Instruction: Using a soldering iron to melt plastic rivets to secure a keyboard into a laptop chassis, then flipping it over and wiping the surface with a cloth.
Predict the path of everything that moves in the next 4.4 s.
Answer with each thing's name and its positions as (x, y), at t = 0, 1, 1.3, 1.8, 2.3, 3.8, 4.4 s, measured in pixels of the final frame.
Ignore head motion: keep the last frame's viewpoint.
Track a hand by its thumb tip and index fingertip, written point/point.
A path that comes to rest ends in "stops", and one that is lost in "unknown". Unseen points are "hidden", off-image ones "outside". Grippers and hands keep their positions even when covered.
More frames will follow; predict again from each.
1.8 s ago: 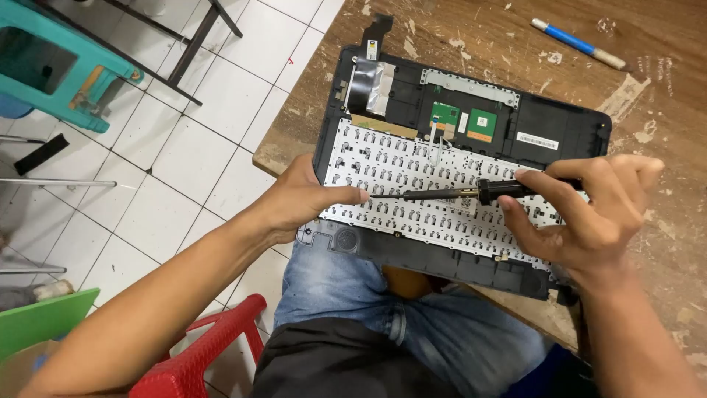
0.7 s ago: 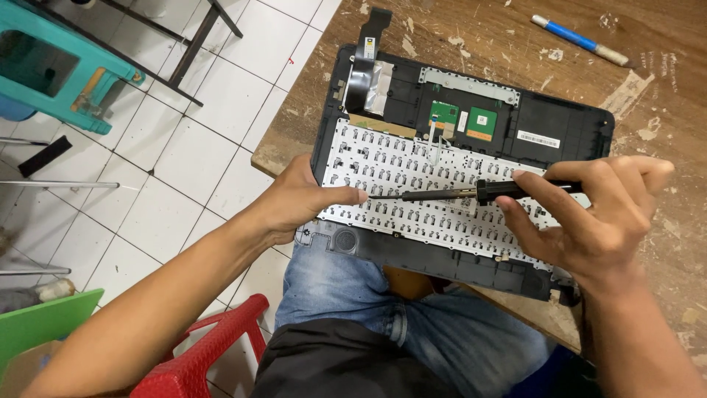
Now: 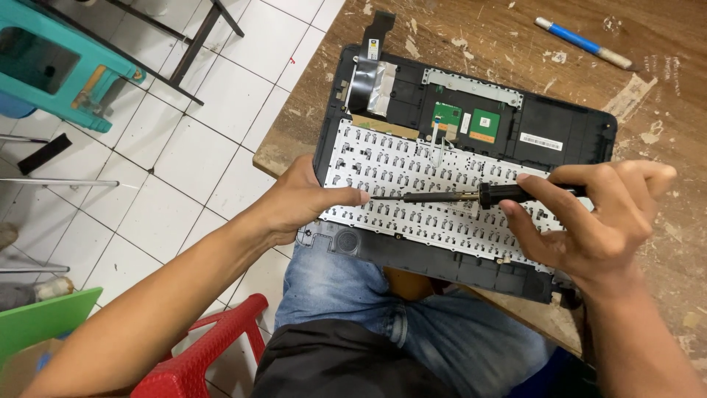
black-handled soldering iron: (485, 196) (481, 192) (483, 190) (502, 187) (619, 94) (574, 72) (497, 164)
left hand: (370, 199)/(370, 172) (368, 198)/(371, 167) (367, 199)/(371, 164) (369, 197)/(368, 165) (360, 180)/(366, 165) (341, 168)/(353, 149) (358, 156)/(357, 151)
right hand: (500, 200)/(522, 179) (497, 193)/(522, 185) (497, 193)/(522, 179) (522, 190)/(544, 176) (645, 101)/(670, 106) (597, 76)/(622, 80) (517, 167)/(539, 152)

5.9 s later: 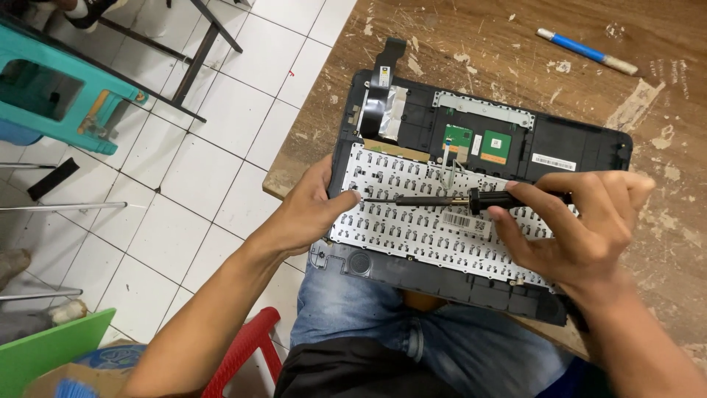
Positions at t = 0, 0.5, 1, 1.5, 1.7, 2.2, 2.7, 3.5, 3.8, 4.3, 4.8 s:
black-handled soldering iron: (475, 201) (472, 200) (471, 198) (471, 201) (473, 201) (478, 202) (538, 184) (536, 196) (557, 219) (541, 222) (526, 218)
black laptop chassis with silver-backed keyboard: (471, 200) (470, 199) (470, 199) (471, 200) (470, 200) (469, 199) (470, 198) (476, 181) (503, 173) (512, 177) (508, 177)
left hand: (359, 193)/(376, 160) (361, 193)/(374, 155) (360, 193)/(366, 148) (360, 192)/(366, 148) (360, 192)/(363, 144) (360, 193)/(367, 146) (361, 192)/(367, 145) (365, 184)/(366, 144) (389, 177)/(396, 144) (402, 183)/(403, 154) (400, 199)/(404, 164)
right hand: (490, 208)/(515, 189) (487, 206)/(511, 188) (486, 204)/(508, 189) (488, 206)/(507, 193) (488, 207)/(511, 193) (495, 208)/(519, 191) (574, 198)/(596, 172) (573, 204)/(589, 182) (591, 221)/(617, 210) (566, 224)/(596, 218) (550, 217)/(580, 214)

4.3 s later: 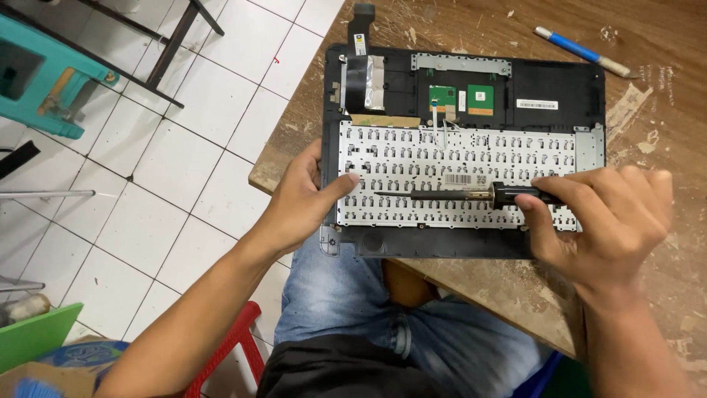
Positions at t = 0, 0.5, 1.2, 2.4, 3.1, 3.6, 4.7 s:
black-handled soldering iron: (495, 196) (481, 194) (488, 198) (470, 201) (470, 205) (478, 206) (619, 107)
left hand: (360, 174)/(355, 144) (360, 191)/(358, 154) (358, 192)/(356, 155) (358, 208)/(346, 145) (356, 209)/(345, 146) (354, 209)/(344, 149) (359, 212)/(346, 157)
right hand: (518, 195)/(540, 186) (503, 191)/(527, 184) (509, 193)/(529, 178) (484, 196)/(514, 185) (479, 203)/(509, 196) (489, 206)/(520, 194) (657, 103)/(667, 108)

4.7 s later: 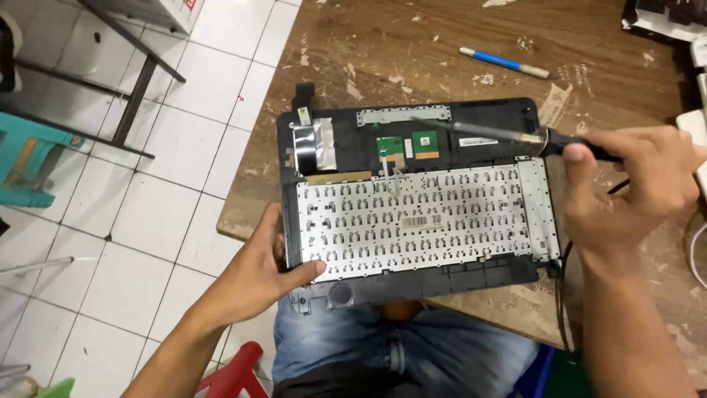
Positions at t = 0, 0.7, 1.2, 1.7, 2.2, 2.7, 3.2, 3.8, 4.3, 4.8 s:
black-handled soldering iron: (545, 140) (505, 81) (498, 83) (509, 80) (516, 150) (478, 149) (416, 150) (440, 132) (417, 141) (404, 149)
black laptop chassis with silver-backed keyboard: (418, 206) (411, 211) (414, 210) (417, 205) (410, 195) (415, 198) (406, 199) stops
left hand: (325, 264)/(309, 208) (310, 256)/(309, 217) (308, 252)/(309, 215) (311, 231)/(308, 216) (316, 198)/(313, 201) (320, 200)/(290, 219) (319, 198)/(283, 219) (328, 197)/(294, 219) (315, 198)/(286, 216) (316, 199)/(296, 220)
right hand: (573, 138)/(586, 138) (526, 82)/(544, 80) (517, 86)/(538, 82) (534, 78)/(556, 91) (546, 144)/(562, 135) (501, 135)/(520, 124) (422, 136)/(445, 120) (457, 114)/(474, 95) (426, 126)/(446, 107) (409, 136)/(436, 114)

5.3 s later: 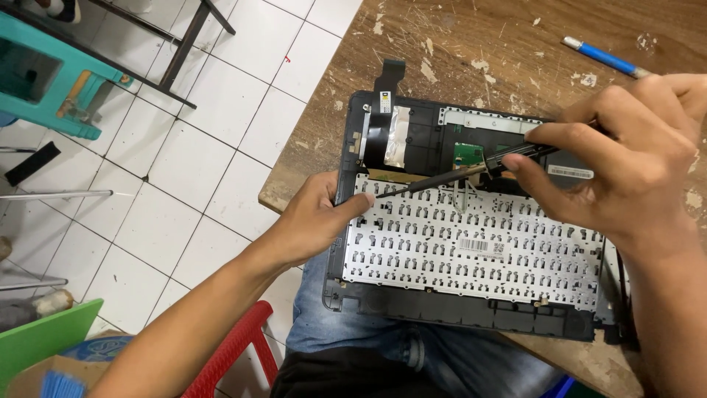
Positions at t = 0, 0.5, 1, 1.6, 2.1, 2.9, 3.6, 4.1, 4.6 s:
black-handled soldering iron: (488, 166) (487, 168) (490, 170) (524, 159) (558, 146) (610, 75) (604, 76) (630, 66) (621, 84)
left hand: (374, 192)/(339, 209) (372, 192)/(361, 211) (375, 190)/(349, 211) (379, 191)/(342, 208) (375, 193)/(347, 206) (359, 184)/(372, 176) (360, 182)/(373, 172) (364, 192)/(367, 187) (356, 201)/(372, 203)
right hand: (500, 156)/(535, 139) (498, 170)/(536, 144) (499, 172)/(536, 148) (541, 157)/(579, 127) (587, 143)/(624, 110) (638, 65)/(676, 75) (630, 65)/(670, 72) (666, 50)/(690, 54) (655, 62)/(669, 75)

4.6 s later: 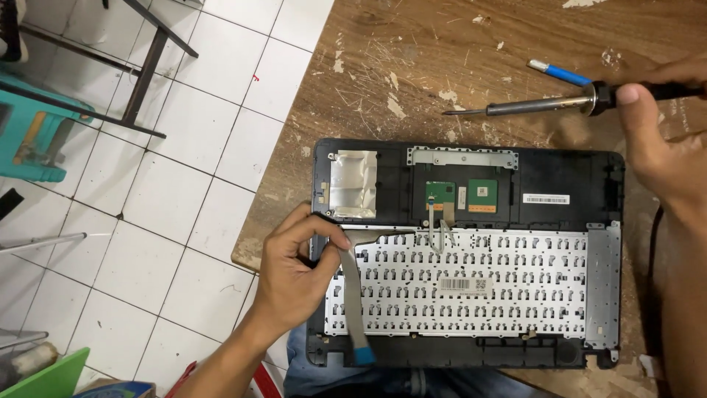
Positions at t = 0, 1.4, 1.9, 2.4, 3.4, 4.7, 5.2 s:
black-handled soldering iron: (592, 99) (567, 101) (566, 107) (542, 147) (490, 173) (490, 171) (556, 84)
left hand: (332, 244)/(347, 247) (377, 260)/(381, 229) (345, 266)/(390, 220) (400, 285)/(394, 220) (404, 290)/(389, 227) stops
right hand: (624, 78)/(640, 89) (595, 76)/(626, 86) (597, 82)/(628, 90) (564, 132)/(597, 116) (497, 158)/(536, 149) (497, 170)/(547, 146) (582, 67)/(623, 81)

